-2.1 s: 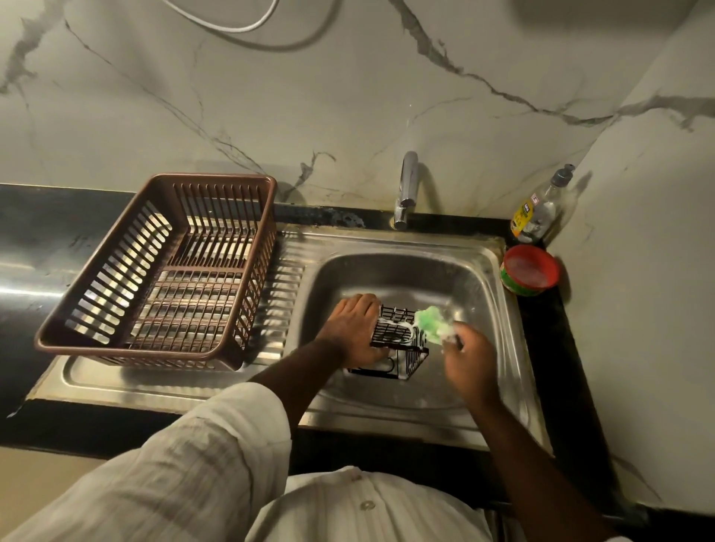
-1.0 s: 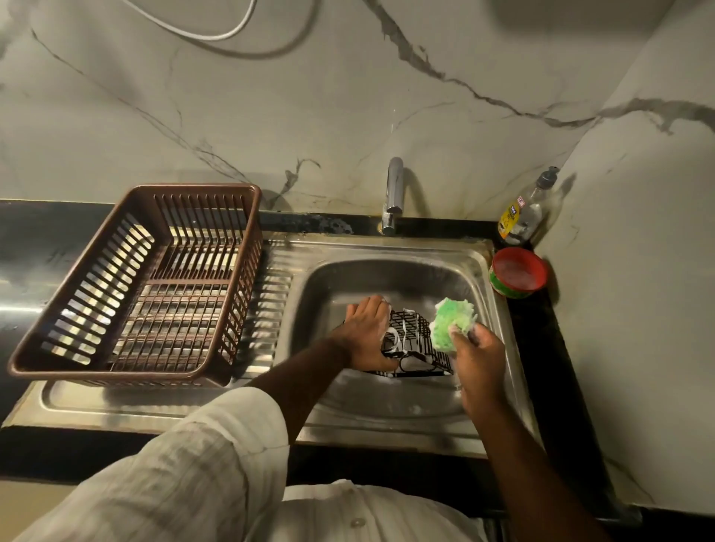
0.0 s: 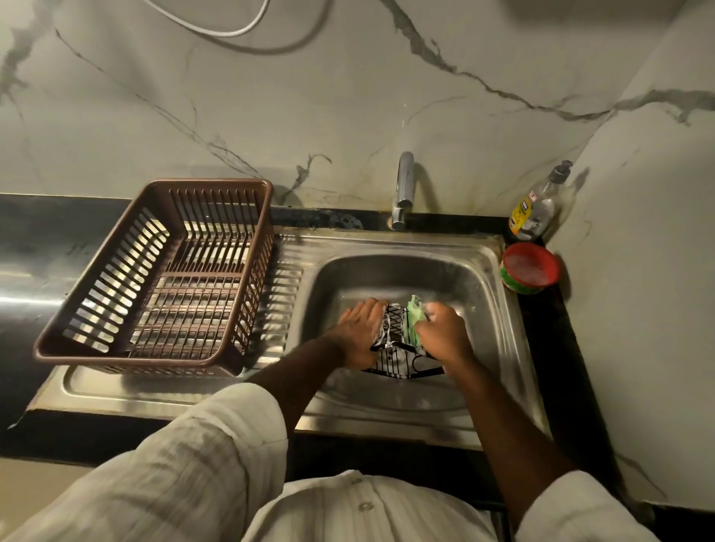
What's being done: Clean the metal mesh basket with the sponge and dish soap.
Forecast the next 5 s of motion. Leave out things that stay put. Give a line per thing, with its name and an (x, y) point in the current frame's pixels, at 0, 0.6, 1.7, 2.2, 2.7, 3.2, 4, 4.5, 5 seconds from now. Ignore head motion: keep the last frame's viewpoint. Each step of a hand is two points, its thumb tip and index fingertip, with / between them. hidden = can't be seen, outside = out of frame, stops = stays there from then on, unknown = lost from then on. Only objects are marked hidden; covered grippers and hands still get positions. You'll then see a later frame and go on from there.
black metal wire basket: (395, 341) (402, 341) (408, 342) stops
green soapy sponge: (416, 320) (423, 312) (438, 317) (446, 311) (449, 321) (442, 319) (456, 327) (447, 331) (439, 329)
left hand: (378, 353)/(380, 297) (387, 352)/(394, 297) (393, 353)/(401, 302) (394, 354)/(405, 303) (394, 353)/(410, 305) (391, 352)/(403, 300) (390, 352)/(400, 301) (388, 348)/(400, 299) (383, 346)/(399, 298)
right hand: (419, 328)/(410, 318) (427, 323)/(424, 331) (431, 331)/(439, 317) (438, 323)/(444, 313) (450, 322)/(444, 316) (440, 334)/(440, 321) (460, 339)/(471, 307) (446, 328)/(435, 320) (444, 341)/(430, 324)

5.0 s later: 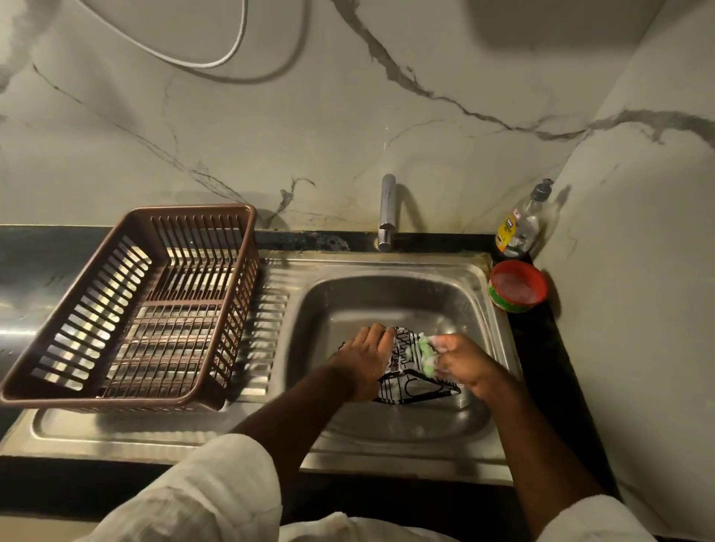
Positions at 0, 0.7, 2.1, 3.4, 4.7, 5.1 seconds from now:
green soapy sponge: (428, 354) (429, 353) (442, 385) (448, 368) (436, 364) (446, 364)
left hand: (371, 374)/(386, 322) (379, 381)/(386, 328) (363, 372)/(375, 321) (337, 368)/(365, 324) (398, 331)/(393, 347) (384, 339)/(385, 339)
right hand: (434, 367)/(419, 348) (426, 357)/(428, 370) (445, 389)/(437, 381) (446, 366)/(443, 355) (429, 373)/(420, 371) (451, 371)/(446, 358)

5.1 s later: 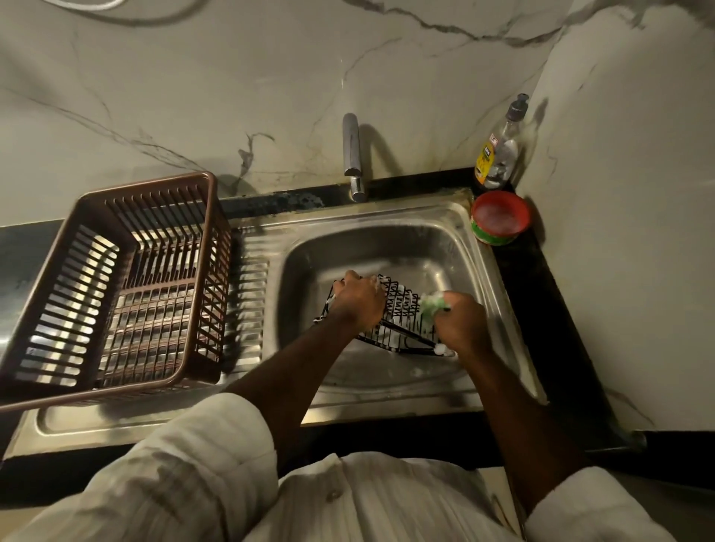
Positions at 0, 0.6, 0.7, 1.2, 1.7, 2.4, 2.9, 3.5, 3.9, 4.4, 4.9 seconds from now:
green soapy sponge: (432, 305) (427, 294) (420, 307) (458, 316) (441, 342) (423, 323) (422, 297) (423, 295) (433, 297) (433, 299) (426, 326)
left hand: (368, 289)/(370, 290) (364, 289)/(362, 290) (367, 289)/(364, 288) (360, 295)/(356, 291) (356, 295)/(351, 293) (358, 294)/(353, 292) (365, 293)/(365, 289) (363, 296)/(358, 295) (363, 298)/(359, 295) (348, 298)/(348, 300) (351, 293)/(350, 304)
right hand: (439, 311)/(433, 299) (421, 304)/(422, 296) (415, 313)/(417, 314) (457, 322)/(460, 323) (444, 343)/(436, 342) (427, 321)/(421, 321) (417, 307)/(416, 300) (420, 301)/(422, 293) (433, 303)/(433, 301) (438, 302)/(433, 301) (427, 322)/(418, 325)

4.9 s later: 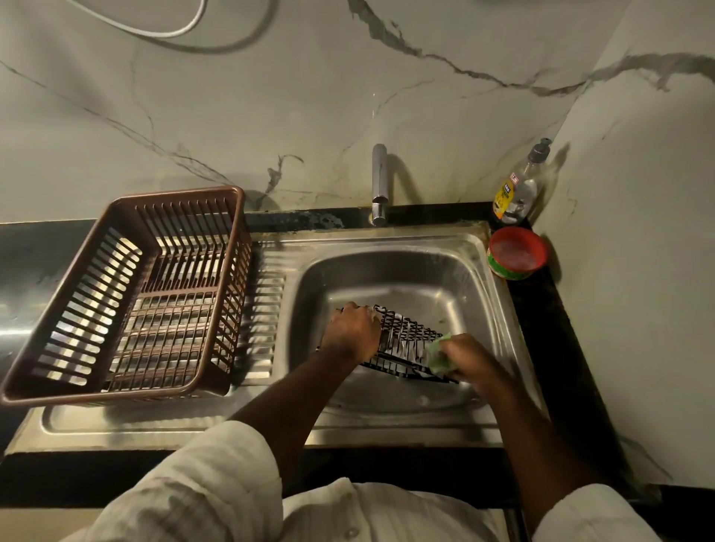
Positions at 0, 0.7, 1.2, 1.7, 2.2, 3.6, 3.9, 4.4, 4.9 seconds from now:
black metal wire basket: (390, 344) (389, 341) (385, 338) (385, 335) (385, 335) (382, 331) stops
green soapy sponge: (439, 355) (460, 330) (432, 328) (453, 323) (434, 342) (431, 312) (433, 310) (458, 312) (429, 324)
left hand: (367, 316)/(364, 326) (357, 317)/(354, 343) (361, 319)/(357, 339) (360, 312)/(355, 338) (365, 310)/(358, 334) (353, 310)/(349, 335) (362, 304)/(357, 328) (361, 302)/(353, 331) (356, 303)/(347, 330)
right hand: (440, 351)/(431, 354) (453, 339)/(462, 328) (431, 327)/(423, 325) (456, 328)/(458, 315) (438, 352)/(430, 351) (433, 311)/(431, 317) (423, 314)/(433, 319) (459, 317)/(455, 307) (436, 334)/(428, 327)

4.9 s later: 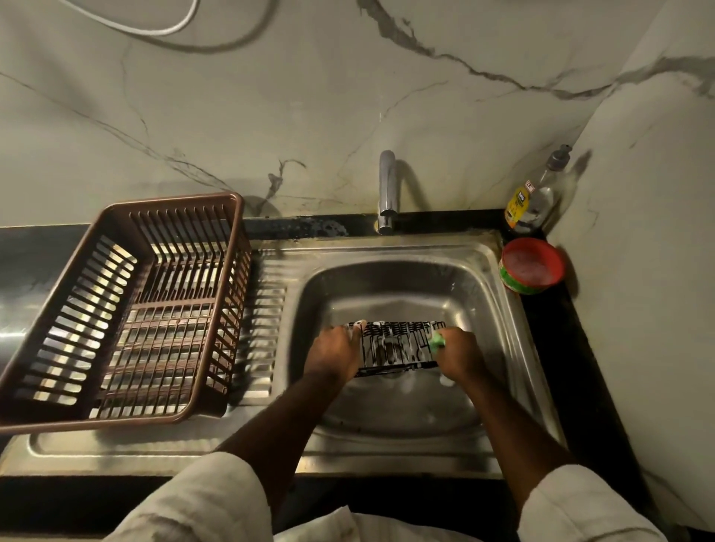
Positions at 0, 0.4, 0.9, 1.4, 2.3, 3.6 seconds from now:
black metal wire basket: (387, 346) (391, 348) (391, 348) (390, 335) (404, 336) (399, 341)
green soapy sponge: (437, 341) (464, 324) (451, 339) (457, 308) (395, 329) (408, 348)
left hand: (361, 320)/(350, 347) (363, 319)/(350, 349) (356, 320)/(347, 353) (333, 330)/(340, 343) (397, 370)/(387, 345) (402, 367)/(378, 331)
right hand: (445, 351)/(435, 343) (462, 323)/(468, 327) (448, 339)/(443, 345) (444, 301)/(447, 303) (398, 335)/(395, 332) (413, 361)/(400, 337)

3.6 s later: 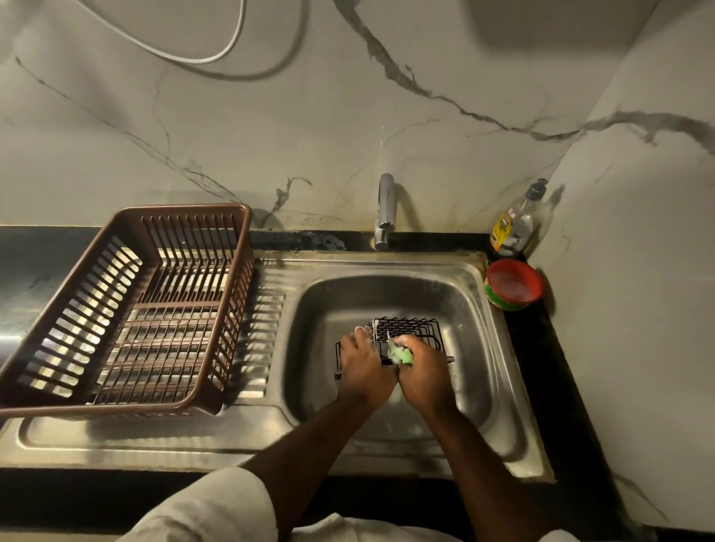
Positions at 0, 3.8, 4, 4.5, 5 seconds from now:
green soapy sponge: (400, 353) (380, 307) (389, 317) (390, 308) (417, 295)
left hand: (394, 371)/(371, 338) (390, 352)/(386, 346) (377, 346)/(373, 334) (379, 350)/(375, 341) (373, 343)/(373, 334)
right hand: (404, 365)/(393, 343) (380, 322)/(383, 317) (373, 322)/(380, 314) (390, 320)/(396, 314) (411, 292)/(420, 294)

